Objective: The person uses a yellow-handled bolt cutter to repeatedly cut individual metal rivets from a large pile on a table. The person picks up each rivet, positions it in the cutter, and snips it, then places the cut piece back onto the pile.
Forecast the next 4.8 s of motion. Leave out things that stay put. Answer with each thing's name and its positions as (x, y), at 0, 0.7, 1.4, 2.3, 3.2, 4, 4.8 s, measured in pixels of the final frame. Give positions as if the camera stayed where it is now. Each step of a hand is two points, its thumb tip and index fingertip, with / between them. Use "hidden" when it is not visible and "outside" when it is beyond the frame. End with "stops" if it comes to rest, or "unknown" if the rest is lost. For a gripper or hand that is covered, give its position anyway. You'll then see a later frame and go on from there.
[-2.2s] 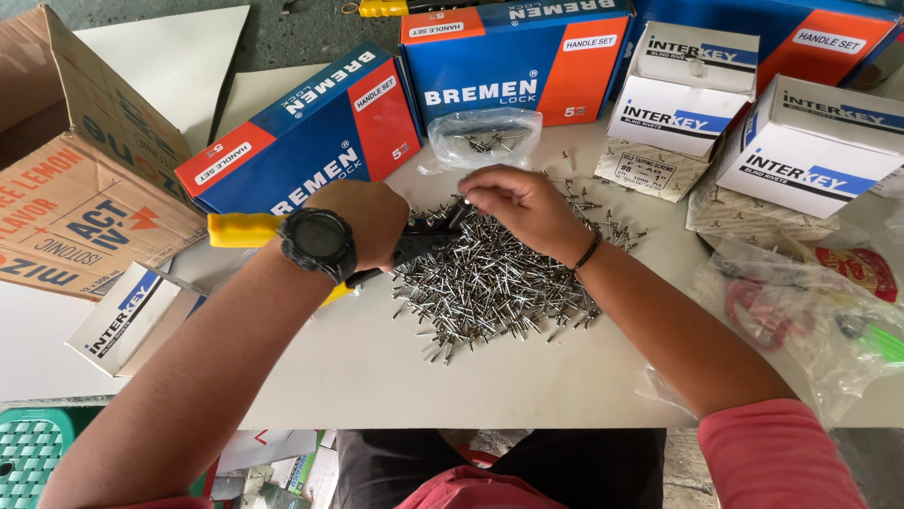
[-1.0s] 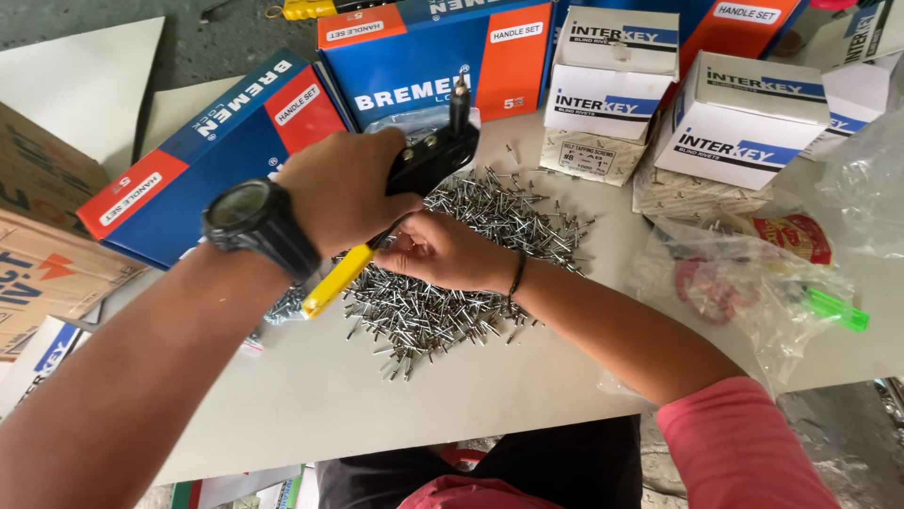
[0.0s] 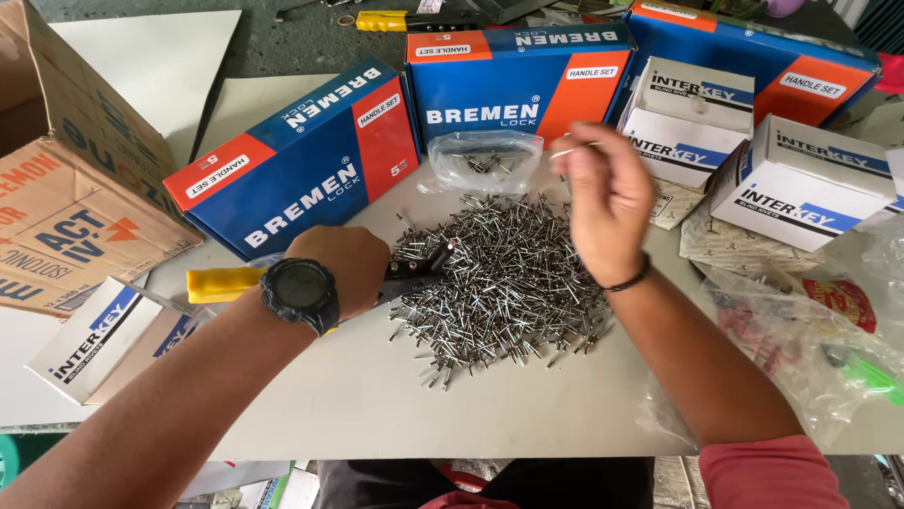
yellow-handled rivet tool: (388, 279) (389, 278) (383, 290) (422, 238) (438, 63) (402, 177) (409, 238)
metal blind rivet: hidden hidden (497, 202) (543, 176) hidden (498, 89) (478, 182)
left hand: (370, 285)/(356, 287) (387, 297)/(369, 289) (377, 308)/(374, 289) (430, 271)/(398, 223) (474, 92)/(418, 30) (407, 216)/(368, 194) (406, 270)/(385, 247)
right hand: (578, 154)/(576, 130) (500, 251)/(499, 231) (498, 212)/(485, 199) (553, 175)/(562, 154) (371, 187)/(366, 175) (495, 162)/(510, 181) (489, 172)/(479, 165)

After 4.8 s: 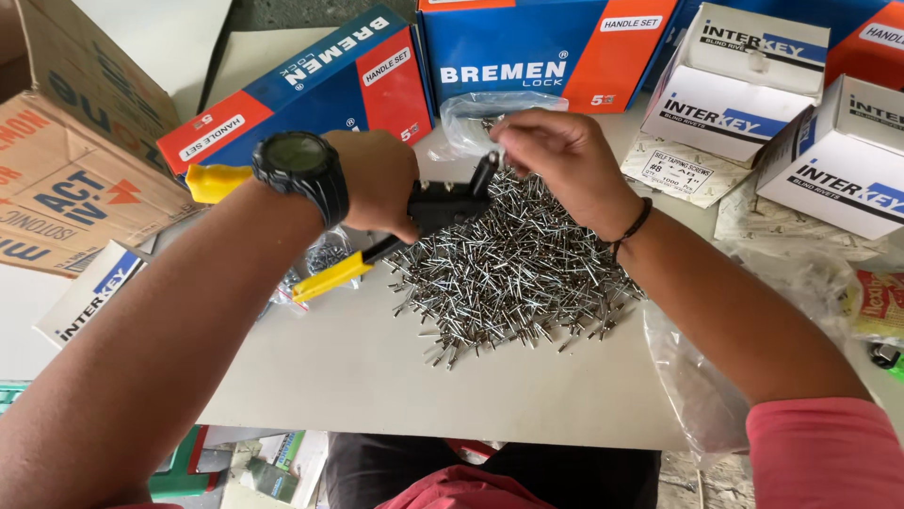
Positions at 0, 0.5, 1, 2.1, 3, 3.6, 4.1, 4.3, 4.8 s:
yellow-handled rivet tool: (418, 208) (389, 257) (393, 254) (400, 249) (389, 269) (366, 276) (389, 264) (386, 269) (394, 280)
large empty clear plastic bag: (742, 332) (742, 332) (742, 332) (783, 308) (773, 338) stops
metal blind rivet: (496, 147) (547, 64) hidden hidden hidden hidden hidden hidden hidden
metal blind rivet: hidden hidden hidden hidden hidden (505, 221) (490, 227) (472, 237) (469, 256)
left hand: (414, 243)/(392, 217) (383, 281)/(372, 259) (407, 276)/(411, 234) (413, 277)/(394, 238) (388, 287)/(381, 257) (367, 290)/(350, 267) (387, 286)/(380, 266) (383, 285)/(377, 265) (380, 292)/(367, 275)
right hand: (508, 136)/(497, 127) (562, 65)/(551, 57) (679, 66)/(655, 60) (675, 311)/(682, 300) (495, 253)/(490, 246) (511, 224)/(507, 213) (499, 226)/(488, 213) (480, 232)/(479, 220) (489, 239)/(488, 231)

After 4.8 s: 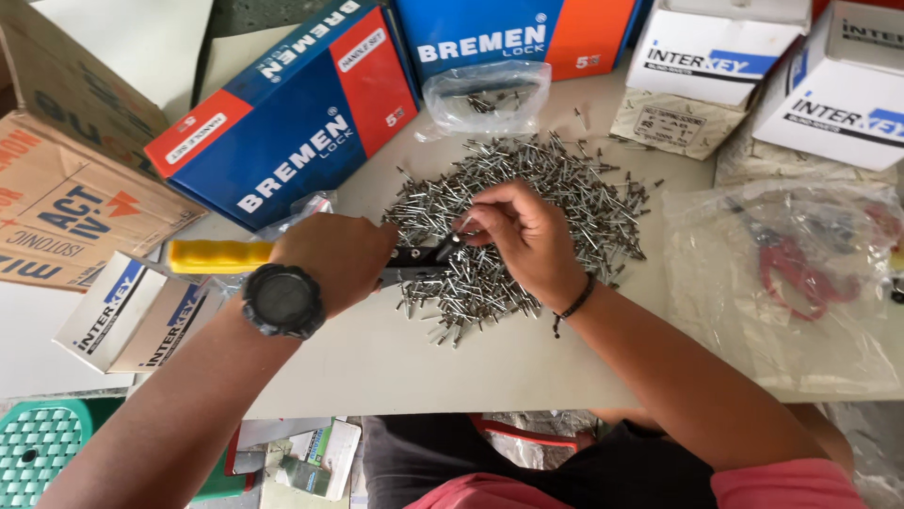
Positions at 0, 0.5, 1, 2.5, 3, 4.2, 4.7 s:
yellow-handled rivet tool: (388, 264) (380, 264) (368, 253) (393, 246) (399, 248) (388, 256) (383, 264)
metal blind rivet: (459, 232) (449, 238) (444, 214) hidden hidden hidden hidden
metal blind rivet: hidden hidden hidden hidden (461, 195) (463, 210) (451, 240)
left hand: (376, 277)/(361, 262) (375, 281)/(359, 259) (382, 276)/(361, 255) (403, 272)/(393, 236) (410, 273)/(399, 235) (383, 274)/(378, 248) (383, 281)/(365, 255)
right hand: (477, 213)/(475, 205) (461, 232)/(455, 223) (465, 229)/(450, 204) (511, 204)/(507, 203) (469, 201)/(465, 186) (474, 215)/(454, 199) (462, 238)/(451, 229)

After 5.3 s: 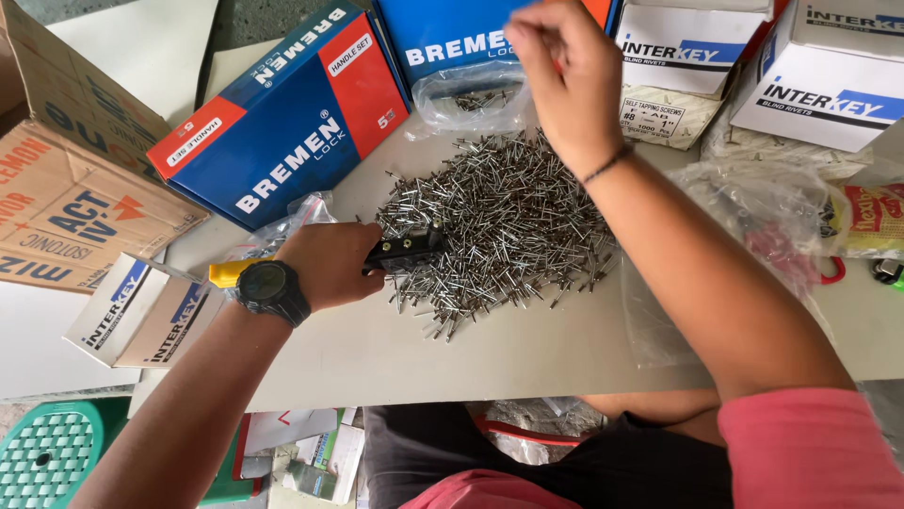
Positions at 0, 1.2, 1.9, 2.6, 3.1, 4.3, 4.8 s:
yellow-handled rivet tool: (376, 256) (386, 257) (386, 256) (385, 256) (396, 254) (390, 248) (389, 249)
metal blind rivet: hidden (514, 197) (446, 211) (450, 224) (460, 223) hidden hidden
left hand: (376, 270)/(361, 261) (381, 265)/(369, 249) (380, 277)/(376, 262) (382, 275)/(385, 249) (380, 270)/(389, 241) (379, 274)/(380, 253) (382, 275)/(381, 251)
right hand: (509, 32)/(508, 25) (520, 195)/(532, 193) (452, 214)/(447, 194) (462, 227)/(454, 215) (474, 216)/(467, 215) (498, 213)/(501, 193) (510, 185)/(499, 180)

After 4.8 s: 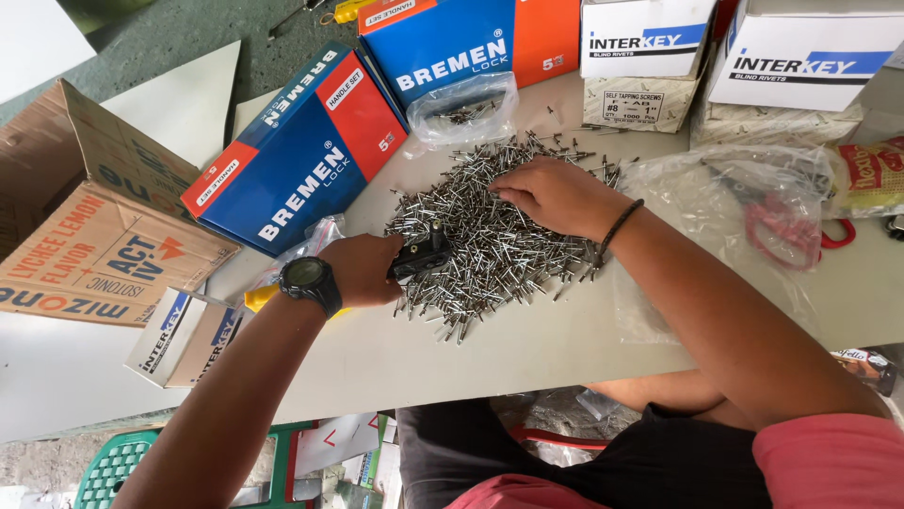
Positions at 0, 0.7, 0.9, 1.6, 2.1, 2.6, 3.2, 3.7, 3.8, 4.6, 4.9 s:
metal blind rivet: hidden (444, 206) (434, 212) (457, 227) (448, 228) (435, 204) hidden hidden hidden hidden hidden
left hand: (394, 287)/(392, 265) (396, 288)/(392, 266) (394, 289)/(393, 268) (387, 280)/(384, 263) (391, 292)/(391, 267) (390, 284)/(386, 269) (390, 266)/(379, 277) (394, 290)/(397, 270) (393, 289)/(394, 273) (391, 270)/(388, 268) (396, 290)/(394, 277)
right hand: (500, 191)/(492, 187) (451, 215)/(443, 198) (442, 213)/(435, 199) (473, 220)/(450, 221) (452, 222)/(446, 219) (436, 203)/(438, 196) (464, 177)/(472, 180) (480, 211)/(478, 185) (485, 231)/(482, 208) (459, 218)/(460, 201) (456, 213)/(458, 198)

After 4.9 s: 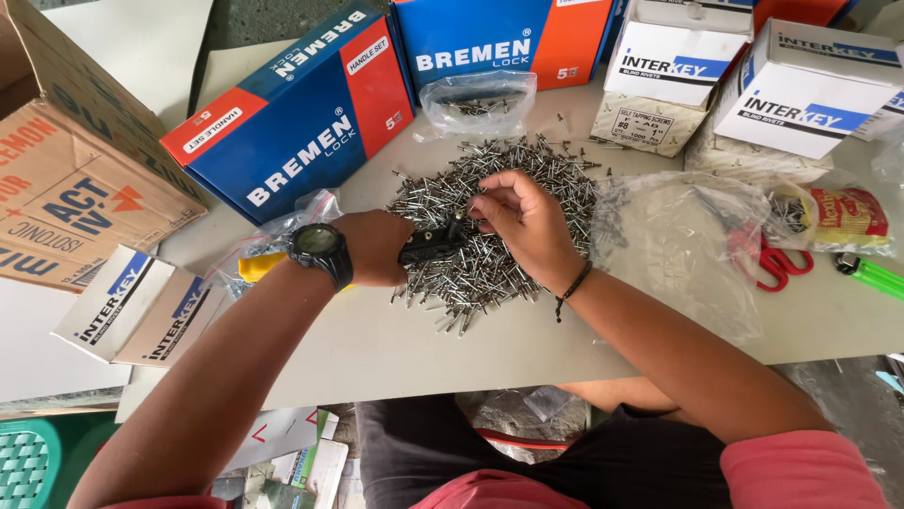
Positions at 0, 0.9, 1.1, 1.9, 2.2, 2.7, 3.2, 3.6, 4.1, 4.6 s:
metal blind rivet: (469, 209) (472, 215) (475, 216) (494, 194) hidden hidden hidden hidden hidden hidden
left hand: (399, 274)/(395, 261) (393, 266)/(384, 244) (396, 266)/(388, 232) (397, 266)/(387, 256) (384, 267)/(386, 256) (389, 262)/(384, 266) (393, 255)/(392, 250) (395, 260)/(393, 251) (397, 263)/(395, 251) (391, 257)/(385, 244)
right hand: (479, 202)/(481, 187) (491, 220)/(473, 205) (496, 217)/(475, 207) (508, 189)/(500, 184) (514, 83)/(529, 56) (516, 215)/(518, 215) (488, 205)/(478, 195) (476, 204)/(470, 196) (482, 207)/(461, 200) (510, 229)/(470, 201)

